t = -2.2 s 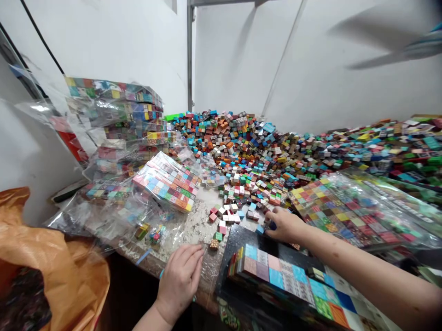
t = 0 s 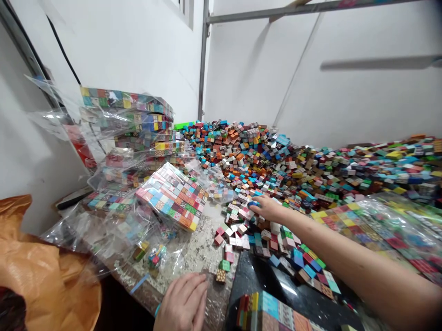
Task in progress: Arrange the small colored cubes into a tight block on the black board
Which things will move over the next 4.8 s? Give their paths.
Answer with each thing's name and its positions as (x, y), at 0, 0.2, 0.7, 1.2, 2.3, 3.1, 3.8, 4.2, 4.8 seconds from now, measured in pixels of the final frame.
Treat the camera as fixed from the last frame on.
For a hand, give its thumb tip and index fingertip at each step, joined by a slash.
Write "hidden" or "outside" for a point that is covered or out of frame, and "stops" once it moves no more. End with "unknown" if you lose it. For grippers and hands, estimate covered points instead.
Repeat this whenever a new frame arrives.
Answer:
short cube strip with teal end: hidden hidden (244, 197) (299, 230) outside outside outside stops
left hand: (200, 293)/(211, 285) (200, 291)/(211, 284) (200, 290)/(210, 284) (203, 298)/(211, 287) outside outside outside outside outside
right hand: (250, 206)/(251, 201) (238, 198)/(240, 193) (242, 200)/(243, 198) (294, 241)/(300, 242) outside outside outside outside outside

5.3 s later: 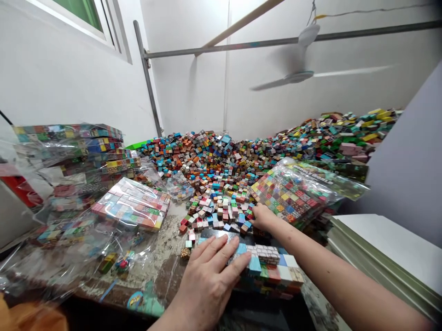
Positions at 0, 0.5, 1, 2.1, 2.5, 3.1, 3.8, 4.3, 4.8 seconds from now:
rainbow-colored cube strip: hidden hidden (262, 208) (320, 285) (327, 284) (325, 282) stops
brown and blue cube strip: hidden hidden hidden hidden hidden hidden (270, 216) (277, 270) (269, 268)
left hand: (238, 270)/(251, 255) (238, 270)/(250, 254) (238, 270)/(251, 254) (258, 282)/(260, 249) (255, 276)/(261, 250) stops
right hand: (249, 217)/(252, 214) (245, 216)/(245, 210) (262, 208)/(261, 198) (317, 285)/(303, 255) (319, 284)/(313, 265) (259, 231)/(253, 221) (266, 220)/(264, 214) (278, 279)/(280, 257) (276, 278)/(276, 267)

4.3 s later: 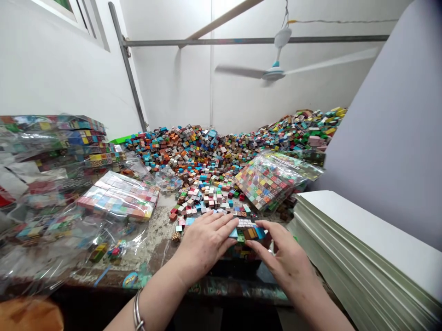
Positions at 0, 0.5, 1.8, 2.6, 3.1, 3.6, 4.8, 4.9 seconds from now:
rainbow-colored cube strip: (286, 239) (286, 239) (279, 231) (268, 229) (272, 229) (270, 229) (264, 229) (264, 229)
small green and blue cube piece: hidden hidden hidden hidden hidden (280, 231) (288, 247) (288, 244)
left hand: (235, 240)/(239, 220) (236, 240)/(240, 221) (237, 242)/(241, 221) (247, 254)/(249, 217) (267, 271)/(271, 230) (265, 260)/(271, 230) (267, 270)/(272, 229) (271, 269)/(272, 227)
right hand: (252, 239)/(254, 225) (250, 239)/(251, 231) (285, 238)/(274, 218) (278, 238)/(263, 222) (273, 236)/(263, 220) (276, 238)/(267, 219) (285, 252)/(279, 236) (284, 249)/(279, 233)

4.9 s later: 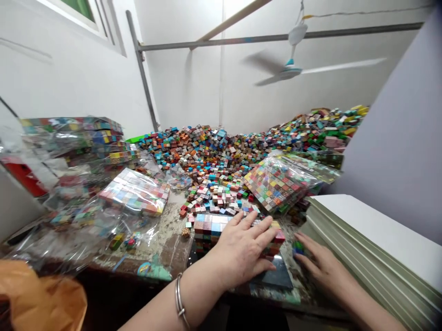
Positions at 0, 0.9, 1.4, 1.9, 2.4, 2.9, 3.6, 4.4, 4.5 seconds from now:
left hand: (280, 269)/(282, 228) (201, 232)/(199, 213) (257, 242)/(254, 211) (258, 236)/(260, 219) (260, 237)/(259, 216) (195, 253)/(187, 232) (195, 261)/(195, 239) (192, 262)/(191, 240) (192, 263)/(191, 240)
right hand: (294, 251)/(289, 235) (278, 232)/(276, 216) (278, 232)/(279, 216) (288, 248)/(284, 223) (293, 246)/(289, 224) (275, 270)/(274, 247) (271, 272)/(268, 249) (281, 282)/(279, 251) (283, 282)/(279, 250)

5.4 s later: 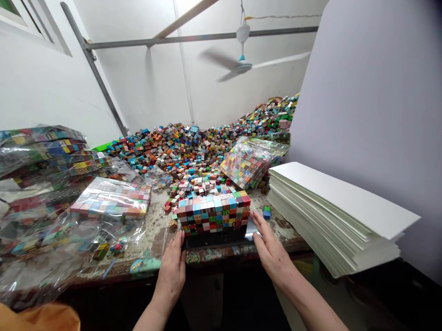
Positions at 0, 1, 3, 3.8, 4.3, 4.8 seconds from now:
light blue and brown cube cluster: hidden hidden hidden (194, 172) (188, 172) (205, 190)
right hand: (255, 229)/(253, 209) (256, 209)/(256, 192) (193, 173)/(196, 169) (191, 175)/(194, 174) (192, 175)/(190, 168) (202, 193)/(198, 180)

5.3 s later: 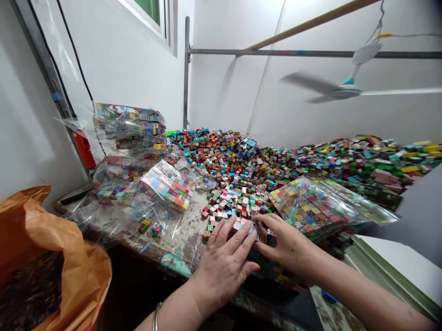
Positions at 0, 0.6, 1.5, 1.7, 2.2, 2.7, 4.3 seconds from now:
light blue and brown cube cluster: (260, 234) (260, 232) (242, 223) (240, 222) (240, 227) (248, 230) (248, 230)
left hand: (254, 265)/(256, 233) (259, 260)/(260, 233) (237, 238)/(227, 213) (238, 238)/(231, 215) (239, 239)/(233, 216) (238, 240)/(234, 214) (192, 239)/(195, 228)
right hand: (255, 239)/(251, 220) (268, 229)/(253, 217) (241, 215)/(232, 210) (240, 216)/(231, 212) (249, 224)/(238, 210) (263, 257)/(267, 228) (310, 241)/(300, 216)

